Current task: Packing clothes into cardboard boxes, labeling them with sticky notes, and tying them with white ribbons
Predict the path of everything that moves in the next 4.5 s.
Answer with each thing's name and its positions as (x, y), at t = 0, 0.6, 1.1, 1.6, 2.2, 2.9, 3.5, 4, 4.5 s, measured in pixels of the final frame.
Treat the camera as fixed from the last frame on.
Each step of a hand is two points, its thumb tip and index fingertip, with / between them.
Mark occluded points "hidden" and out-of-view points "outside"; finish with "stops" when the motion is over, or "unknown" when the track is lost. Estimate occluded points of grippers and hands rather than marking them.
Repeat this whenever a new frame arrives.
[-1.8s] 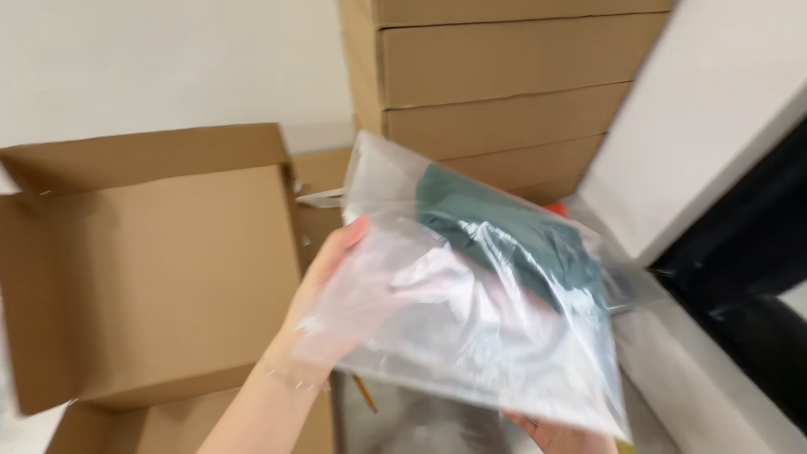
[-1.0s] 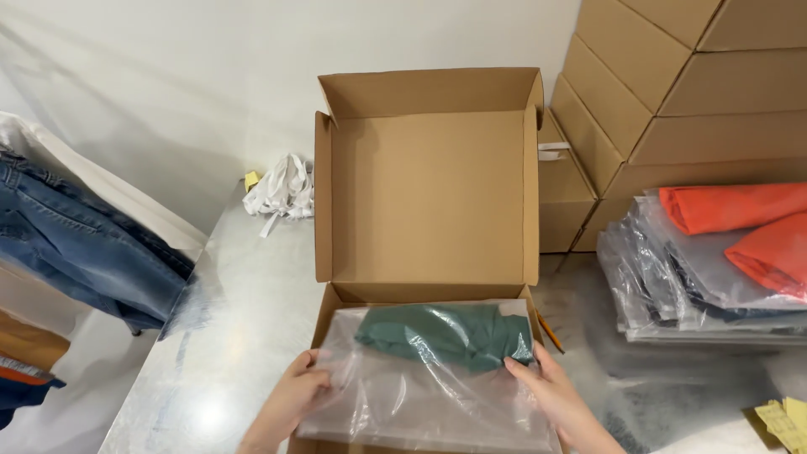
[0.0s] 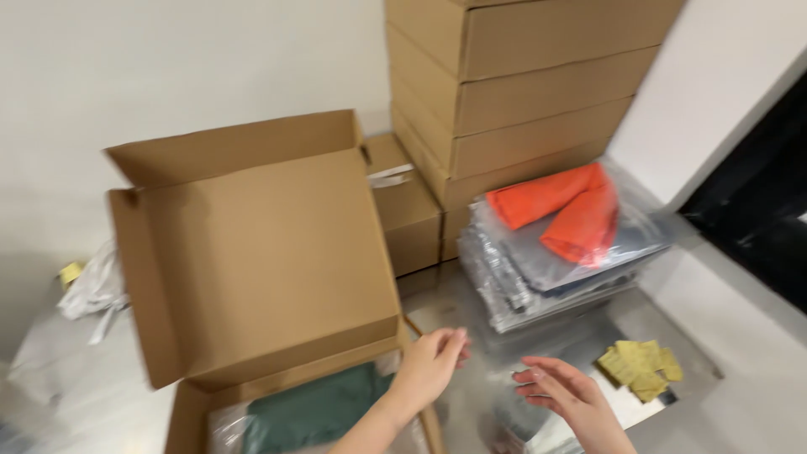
orange garment in clear plastic bag: (570, 221) (587, 215) (564, 266) outside outside outside outside outside hidden
cardboard box with hinged lid: (271, 315) (271, 315) (271, 315) (271, 315) (271, 315) (271, 315) (278, 358) (330, 418) (334, 447)
left hand: (460, 331)/(467, 347) (539, 228)/(529, 234) (485, 282)/(504, 257) outside outside/(209, 448) (223, 397)/(192, 369) (131, 300)/(138, 287) outside/(149, 448) unknown
right hand: (536, 373)/(520, 362) (647, 343)/(623, 337) unknown

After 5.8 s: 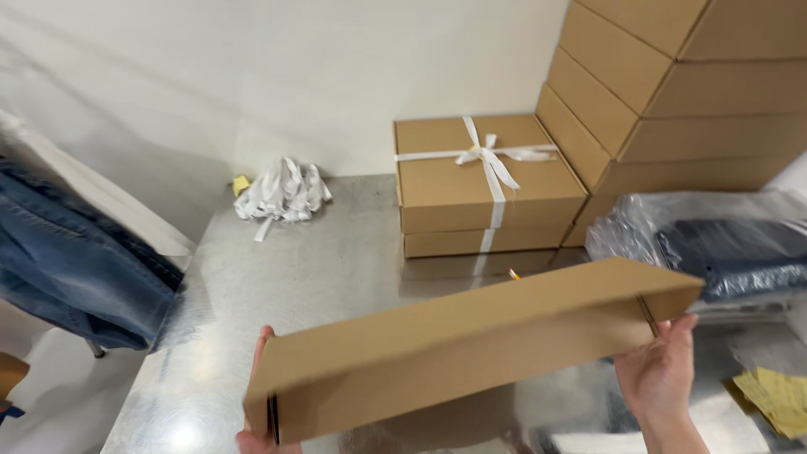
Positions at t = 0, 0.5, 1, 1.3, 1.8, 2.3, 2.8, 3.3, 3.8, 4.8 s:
cardboard box with hinged lid: (467, 353) (436, 290) (432, 303) (434, 305) (435, 361) (428, 336) (425, 288) stops
long white ribbon: hidden hidden hidden hidden hidden hidden hidden (291, 192) (298, 339) outside
right hand: (688, 315)/(634, 282) (594, 234)/(582, 243) (599, 222)/(572, 212) (595, 264)/(596, 255) (598, 410)/(592, 364) (526, 356)/(535, 332) (344, 230)/(335, 225) (281, 191)/(281, 198) (333, 333)/(328, 344) outside

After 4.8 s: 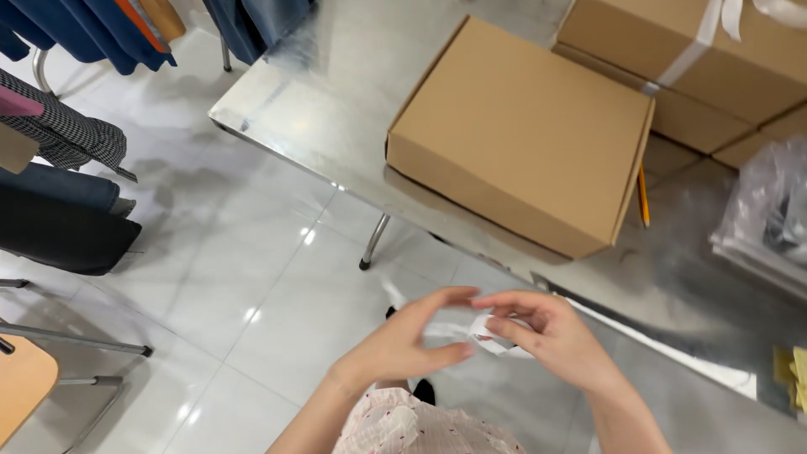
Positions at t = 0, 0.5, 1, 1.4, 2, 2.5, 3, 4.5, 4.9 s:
long white ribbon: (485, 330) (475, 321) (460, 340) (421, 354) (378, 327) (412, 336) (476, 267) (513, 147) (515, 145)
left hand: (460, 346)/(471, 297) (387, 280)/(378, 296) (361, 315)/(339, 341) (427, 348)/(408, 364) (387, 344)/(384, 359) (350, 304)/(334, 320) (321, 175)/(298, 191) (413, 80)/(412, 94) (408, 81)/(403, 94)
right hand: (489, 325)/(475, 310) (573, 365)/(561, 372) (569, 361)/(565, 372) (432, 353)/(427, 282) (426, 393)/(421, 329) (470, 366)/(476, 380) (647, 366)/(645, 388) (622, 217)/(614, 221) (630, 221)/(624, 226)

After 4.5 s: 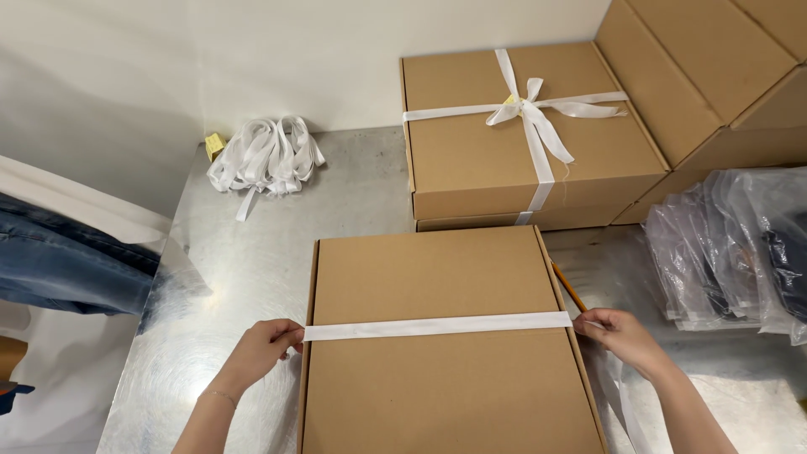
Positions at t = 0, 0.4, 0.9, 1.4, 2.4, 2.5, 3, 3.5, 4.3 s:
cardboard box with hinged lid: (441, 343) (441, 343) (441, 343) (442, 338) (428, 348) (421, 352) (413, 365) stops
long white ribbon: (439, 325) (440, 323) (440, 322) (438, 324) (562, 296) (554, 316) (270, 358) (238, 372) (470, 292)
left hand: (298, 332)/(306, 344) (293, 337)/(296, 354) (302, 328)/(311, 337) (310, 343)/(322, 342) (282, 359)/(296, 323) (280, 365)/(300, 338) (235, 390)/(251, 355) (213, 367)/(217, 360) (468, 280)/(477, 234)
right hand: (579, 325)/(574, 327) (589, 326)/(585, 327) (579, 329)/(566, 324) (562, 335)/(548, 330) (567, 293)/(554, 283) (561, 312)/(547, 302) (586, 330)/(583, 324) (576, 325)/(573, 314) (445, 297)/(432, 279)

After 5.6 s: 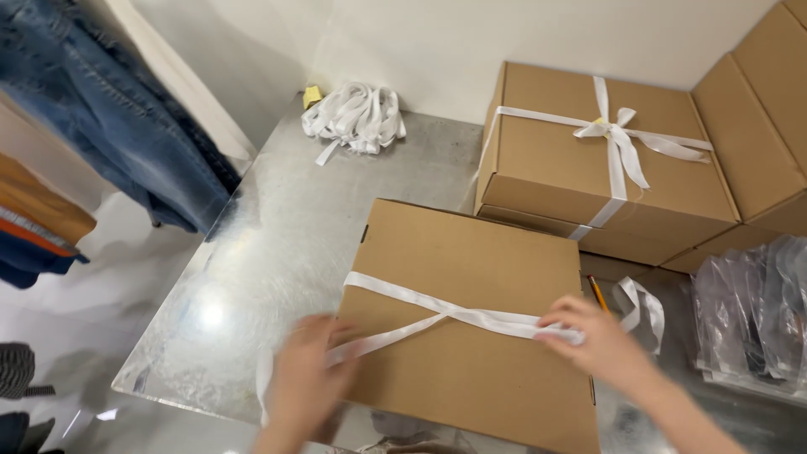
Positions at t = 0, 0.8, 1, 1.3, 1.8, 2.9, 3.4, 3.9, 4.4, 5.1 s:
cardboard box with hinged lid: (467, 325) (467, 325) (467, 325) (467, 325) (467, 325) (467, 325) (467, 325) (469, 326) (441, 316) (380, 300)
long white ribbon: (454, 313) (459, 323) (465, 313) (472, 309) (470, 305) (466, 301) (469, 316) (460, 317) (446, 320) (370, 294)
left hand: (360, 343)/(349, 332) (417, 303)/(393, 336) (413, 350)/(414, 379) (431, 377)/(423, 397) (436, 377)/(432, 387) (443, 427)/(451, 442) outside outside/(425, 451) outside/(379, 442) (280, 400)/(268, 393)
right hand: (546, 335)/(544, 329) (535, 299)/(539, 313) (540, 296)/(546, 302) (519, 255)/(525, 266) (512, 232)/(518, 239) (497, 212)/(501, 218) (490, 225)/(495, 230) (475, 238)/(466, 240) (470, 234)/(454, 225) (477, 258)/(476, 259)

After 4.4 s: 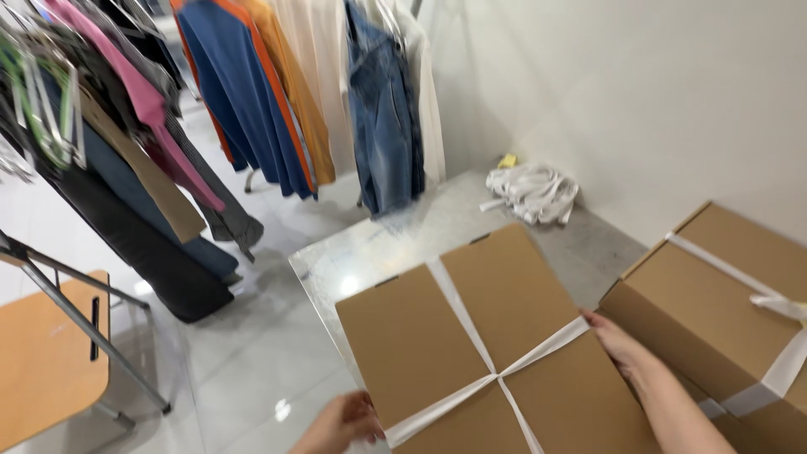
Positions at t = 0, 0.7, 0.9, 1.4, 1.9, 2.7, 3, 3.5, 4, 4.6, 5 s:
cardboard box with hinged lid: (492, 359) (454, 313) (454, 329) (461, 394) stops
long white ribbon: (497, 375) (451, 308) (449, 324) (454, 391) (457, 402) (529, 403) (573, 392) (517, 407) (457, 374) (465, 369) (468, 381)
left hand: (377, 420)/(386, 409) (351, 330)/(349, 319) (342, 362)/(355, 342) (261, 394)/(269, 389) (425, 342)/(448, 322) (519, 400)/(498, 418) (576, 388)/(572, 414) (537, 365)/(539, 390) (434, 353)/(430, 365) (461, 361)/(454, 368) (453, 365)/(453, 378)
right hand: (570, 328)/(559, 312) (561, 349)/(561, 352) (564, 385)/(560, 383) (679, 418)/(663, 412) (464, 399)/(467, 362) (632, 398)/(596, 383) (671, 395)/(627, 378) (530, 387)/(509, 388) (458, 387)/(476, 356) (482, 374)/(485, 358) (571, 374)/(571, 372)

